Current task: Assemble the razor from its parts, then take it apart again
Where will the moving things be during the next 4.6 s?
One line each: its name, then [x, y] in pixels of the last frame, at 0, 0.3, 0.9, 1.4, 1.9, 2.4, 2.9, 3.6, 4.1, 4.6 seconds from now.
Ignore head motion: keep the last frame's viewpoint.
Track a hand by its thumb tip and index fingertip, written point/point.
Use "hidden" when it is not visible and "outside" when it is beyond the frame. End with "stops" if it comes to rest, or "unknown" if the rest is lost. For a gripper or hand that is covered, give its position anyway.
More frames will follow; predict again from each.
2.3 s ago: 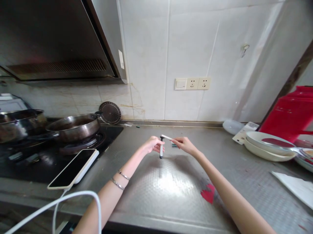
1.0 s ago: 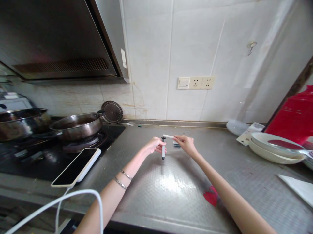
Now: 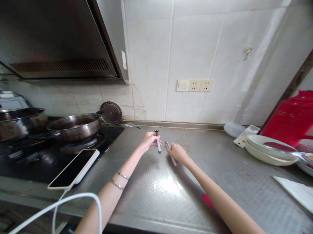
black and silver razor handle: [158, 143] [160, 145] [161, 147] [162, 148] [162, 149] [163, 150] [163, 149] [164, 147] [163, 145] [162, 144]
teal razor blade cartridge: [175, 146] [175, 146] [175, 146] [175, 145] [176, 146] [175, 145] [175, 142] [170, 142] [169, 141] [169, 139]
left hand: [160, 137]/[158, 137] [162, 139]/[159, 138] [165, 141]/[160, 140] [166, 142]/[162, 142] [167, 143]/[163, 142] [168, 144]/[163, 143] [168, 144]/[165, 143] [168, 142]/[166, 140] [167, 141]/[165, 139] [166, 138]/[163, 138]
right hand: [170, 150]/[171, 153] [167, 152]/[168, 152] [177, 144]/[176, 144] [177, 145]/[175, 146] [177, 145]/[176, 147] [177, 145]/[176, 147] [176, 143]/[175, 145] [171, 141]/[169, 145] [171, 143]/[168, 141] [173, 141]/[170, 140]

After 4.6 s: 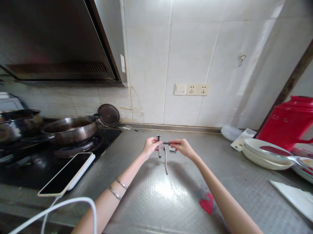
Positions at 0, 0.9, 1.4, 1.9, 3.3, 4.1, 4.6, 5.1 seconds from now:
black and silver razor handle: [159, 148] [163, 151] [165, 153] [164, 154] [163, 153] [160, 151] [159, 156] [158, 156]
teal razor blade cartridge: [166, 143] [166, 140] [165, 141] [164, 141] [164, 140] [159, 138] [159, 147] [158, 146]
left hand: [163, 142]/[160, 142] [169, 150]/[164, 151] [170, 151]/[164, 152] [170, 150]/[163, 152] [168, 147]/[164, 149] [163, 141]/[163, 146] [148, 133]/[152, 142] [148, 135]/[153, 142]
right hand: [171, 145]/[167, 143] [170, 141]/[167, 139] [169, 142]/[166, 141] [169, 143]/[166, 141] [170, 143]/[167, 138] [161, 152]/[164, 158] [160, 155]/[162, 157] [159, 154]/[160, 154]

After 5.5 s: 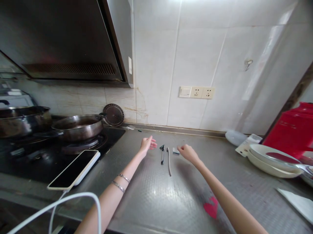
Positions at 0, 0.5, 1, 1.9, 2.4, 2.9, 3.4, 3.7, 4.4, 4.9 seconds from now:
teal razor blade cartridge: [140, 131] hidden hidden [145, 128] [161, 139] [168, 148] [171, 153] [173, 155] [179, 149] [177, 149]
left hand: [152, 136]/[155, 142] [145, 132]/[145, 130] [142, 131]/[139, 128] [147, 130]/[146, 127] [162, 143]/[162, 137] [168, 152]/[169, 145] [171, 158]/[172, 151] [173, 160]/[177, 153] [170, 152]/[171, 144] [167, 149]/[167, 144]
right hand: [178, 149]/[182, 156] [195, 152]/[200, 158] [195, 152]/[201, 158] [195, 152]/[200, 158] [195, 151]/[200, 157] [195, 151]/[197, 159] [174, 155]/[173, 154] [174, 157]/[173, 157] [180, 152]/[179, 151] [179, 150]/[178, 152]

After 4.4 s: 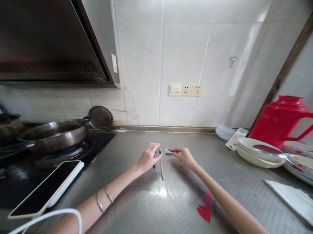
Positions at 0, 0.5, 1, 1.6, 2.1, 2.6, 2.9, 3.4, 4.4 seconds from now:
black and silver razor handle: [155, 159] [155, 159] [155, 159] [153, 159] [154, 159] [160, 154] [169, 152] [205, 156] [210, 162]
white toothbrush: [161, 164] [161, 164] [161, 164] [161, 164] [161, 164] [161, 164] [161, 164] [161, 164] [182, 156]
teal razor blade cartridge: [154, 149] [154, 149] [154, 149] [154, 149] [154, 149] [160, 144] [169, 142] [197, 147] [203, 153]
left hand: [162, 155]/[162, 147] [158, 152]/[158, 146] [158, 153]/[158, 147] [156, 159]/[153, 161] [157, 161]/[154, 161] [162, 157]/[159, 160] [174, 156]/[169, 158] [166, 162]/[162, 163] [181, 157]/[179, 159]
right hand: [172, 153]/[171, 153] [171, 151]/[170, 153] [170, 152]/[170, 153] [176, 150]/[175, 151] [177, 153]/[176, 155] [167, 154]/[171, 158] [167, 150]/[170, 154] [202, 154]/[202, 158] [198, 148]/[199, 153]

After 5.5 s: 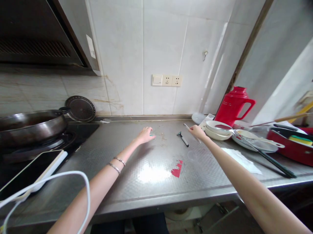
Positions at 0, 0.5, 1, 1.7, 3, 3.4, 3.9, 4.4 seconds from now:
white toothbrush: [192, 133] [189, 141] [187, 140] [179, 137] stops
teal razor blade cartridge: [152, 135] [152, 135] [152, 136] [152, 136] [156, 135] [158, 135] [159, 136] [160, 137]
clear plastic cartridge case: [152, 136] [152, 136] [152, 136] [152, 136] [155, 135] [158, 135] [159, 137] [160, 138]
left hand: [155, 137]/[153, 131] [148, 139]/[150, 135] [150, 139]/[152, 136] [150, 140]/[152, 132] [156, 139]/[154, 131] [159, 140]/[157, 131] [160, 141]/[159, 132] [160, 142]/[160, 133]
right hand: [188, 130]/[189, 133] [188, 138]/[188, 141] [185, 135]/[186, 138] [189, 135]/[187, 135] [189, 137]/[188, 137] [182, 135]/[180, 135] [164, 143]/[161, 132] [163, 143]/[160, 136]

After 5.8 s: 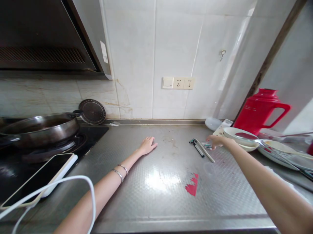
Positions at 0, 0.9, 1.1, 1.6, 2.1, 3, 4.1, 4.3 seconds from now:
left hand: [157, 144]/[155, 141] [148, 144]/[147, 141] stops
right hand: [209, 141]/[208, 139] [172, 144]/[171, 139] [173, 143]/[172, 139] [173, 142]/[172, 139] [174, 142]/[173, 137] [175, 142]/[173, 137] [195, 144]/[193, 142] [199, 147]/[198, 147]

